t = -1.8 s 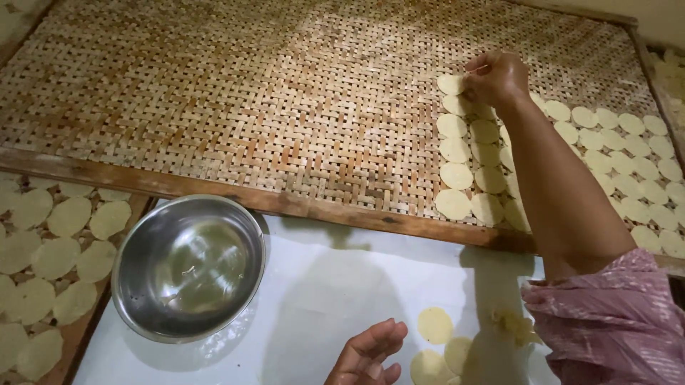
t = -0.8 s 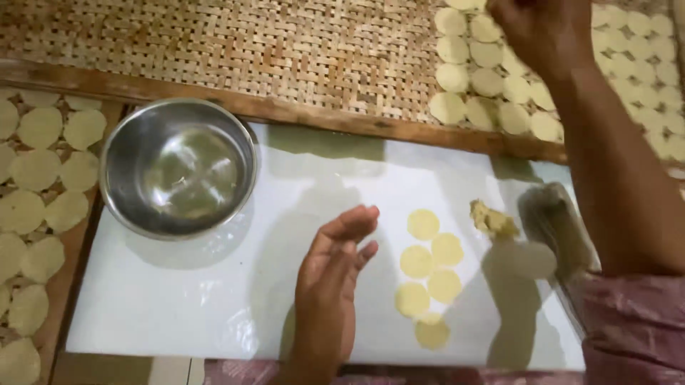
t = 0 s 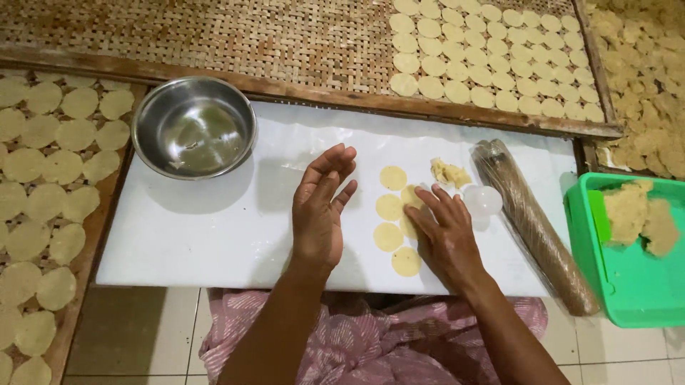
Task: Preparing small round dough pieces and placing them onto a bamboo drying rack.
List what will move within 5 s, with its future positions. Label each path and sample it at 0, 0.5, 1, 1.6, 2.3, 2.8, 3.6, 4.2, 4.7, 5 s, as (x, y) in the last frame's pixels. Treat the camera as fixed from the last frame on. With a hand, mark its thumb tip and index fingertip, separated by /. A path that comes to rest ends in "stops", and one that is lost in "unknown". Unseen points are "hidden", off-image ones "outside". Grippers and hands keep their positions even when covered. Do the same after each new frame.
round dough disc: (393, 179) (393, 179) (393, 179) (393, 179) (393, 179) (393, 179) (373, 192) (365, 182) (385, 174) (402, 95)
left hand: (335, 172)/(339, 150) (341, 173)/(345, 151) (342, 173)/(348, 152) (344, 173)/(349, 152) (351, 175)/(348, 152) (348, 175)/(347, 152) (350, 177)/(360, 169) (327, 171)/(346, 149) (325, 179)/(336, 153) (315, 176)/(320, 151)
right hand: (425, 231)/(408, 209) (424, 232)/(410, 213) (406, 239)/(408, 212) (465, 178)/(465, 173) (472, 176)/(460, 166) (408, 183)/(407, 175) (384, 200)/(380, 190) (394, 174)/(388, 155) (394, 171)/(390, 146) (402, 89)/(401, 70)

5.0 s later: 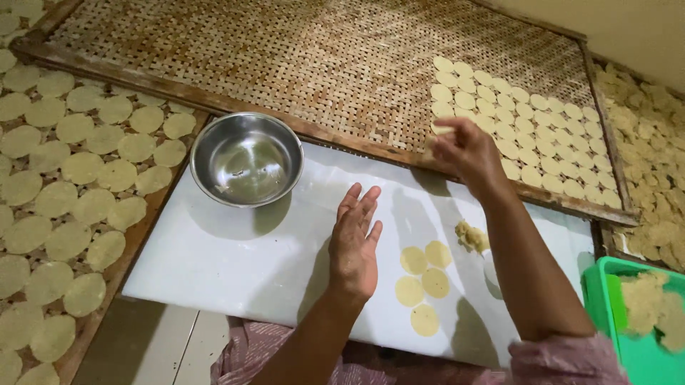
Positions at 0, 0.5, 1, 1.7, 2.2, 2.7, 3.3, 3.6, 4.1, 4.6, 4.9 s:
round dough disc: (432, 147) (405, 135) (412, 140) stops
round dough disc: (438, 255) (438, 255) (438, 255) (438, 255) (438, 255) (438, 255) (438, 255) (438, 255) (439, 257) (422, 245) (419, 235)
left hand: (354, 210)/(357, 187) (356, 208)/(356, 184) (363, 209)/(367, 186) (365, 211)/(366, 187) (365, 210)/(365, 184) (372, 214)/(372, 191) (414, 248)/(413, 240) (395, 231)/(391, 215) (398, 232)/(395, 219) (390, 227)/(403, 217) (381, 215)/(400, 201)
right hand: (437, 143)/(437, 126) (417, 131)/(419, 119) (419, 139)/(424, 130) (425, 136)/(422, 131) (433, 196)/(433, 195) (439, 252)/(436, 241) (457, 243)/(453, 233) (449, 243)/(437, 231) (450, 257)/(450, 247) (443, 267)/(436, 252) (459, 244)/(451, 224)

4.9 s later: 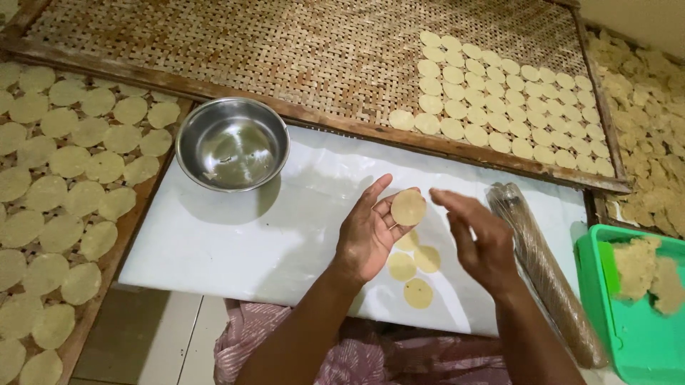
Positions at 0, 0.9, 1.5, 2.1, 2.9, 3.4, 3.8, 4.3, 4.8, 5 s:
round dough disc: (408, 207) (433, 138) (407, 98) (407, 99) stops
round dough disc: (426, 259) (426, 259) (426, 259) (426, 259) (426, 259) (426, 259) (421, 263) (414, 230) (408, 218) (405, 222)
left hand: (369, 189)/(389, 176) (360, 192)/(357, 173) (364, 186)/(373, 173) (365, 188)/(374, 175) (348, 183)/(359, 167) (354, 189)/(366, 173) (361, 192)/(372, 177) (399, 217)/(409, 215) (386, 207)/(393, 190) (385, 209)/(391, 192)
right hand: (446, 213)/(437, 193) (438, 133)/(436, 124) (417, 95)/(416, 88) (421, 95)/(417, 87) (436, 148)/(427, 145) (435, 264)/(424, 240) (431, 267)/(430, 261) (433, 244)/(430, 232) (434, 218)/(434, 189) (421, 217)/(418, 192)

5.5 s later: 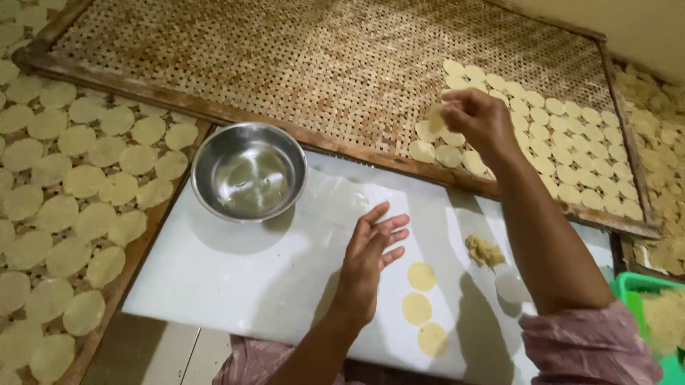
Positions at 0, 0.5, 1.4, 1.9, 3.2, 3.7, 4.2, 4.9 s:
round dough disc: (437, 118) (423, 105) (424, 107) (418, 107) (423, 100) (425, 107) stops
left hand: (383, 227)/(386, 206) (387, 225)/(398, 212) stops
right hand: (445, 110)/(445, 102) (435, 99)/(435, 93) (436, 98)/(430, 95) (430, 94)/(428, 90) (431, 92)/(431, 83) (434, 103)/(436, 97) (442, 102)/(435, 100) (438, 269)/(429, 257)

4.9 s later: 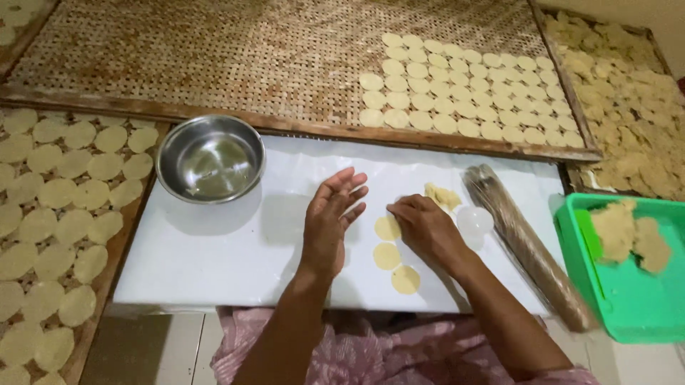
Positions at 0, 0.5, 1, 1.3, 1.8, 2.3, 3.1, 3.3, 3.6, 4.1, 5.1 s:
round dough disc: (387, 228) (385, 230) (382, 201) (377, 196) (379, 207) (389, 83) (365, 61) (364, 61) (360, 56) (370, 63) (363, 64)
left hand: (344, 192)/(351, 173) (355, 196)/(360, 175) (368, 198)/(373, 190) (365, 196)/(367, 179) (364, 199)/(365, 178) (354, 193)/(355, 175) (353, 194)/(354, 179) (353, 196)/(354, 179) (353, 196)/(353, 179) (352, 197)/(352, 180) (343, 196)/(344, 177)
right hand: (399, 219)/(389, 209) (393, 231)/(395, 224) (398, 208)/(396, 195) (396, 219)/(386, 208) (394, 200)/(388, 180) (395, 73)/(394, 70) (376, 55)/(372, 52) (374, 51)/(372, 49) (370, 48)/(368, 44) (379, 55)/(379, 52) (388, 108)/(388, 109)

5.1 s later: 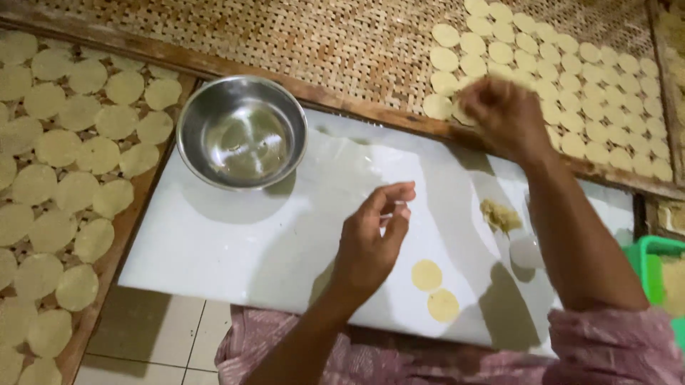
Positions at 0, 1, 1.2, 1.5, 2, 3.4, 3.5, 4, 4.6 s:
round dough disc: (443, 306) (424, 295) (432, 300) (441, 258) (438, 243) (446, 5) (446, 10) (446, 9) (443, 2)
thin wooden toothpick: hidden (426, 292) hidden hidden hidden outside outside outside hidden
left hand: (403, 211)/(406, 187) (409, 225)/(417, 201) (412, 229)/(420, 207) (432, 241)/(440, 235) (429, 237)/(436, 211) (400, 227)/(401, 192) (400, 227)/(401, 192) (398, 229)/(401, 194) (392, 214)/(398, 191)
right hand: (465, 100)/(464, 100) (436, 313)/(439, 301) (448, 309)/(450, 296) (466, 283)/(466, 271) (480, 253)/(478, 225) outside (461, 4)/outside (462, 2)/outside (461, 25)/(454, 18)

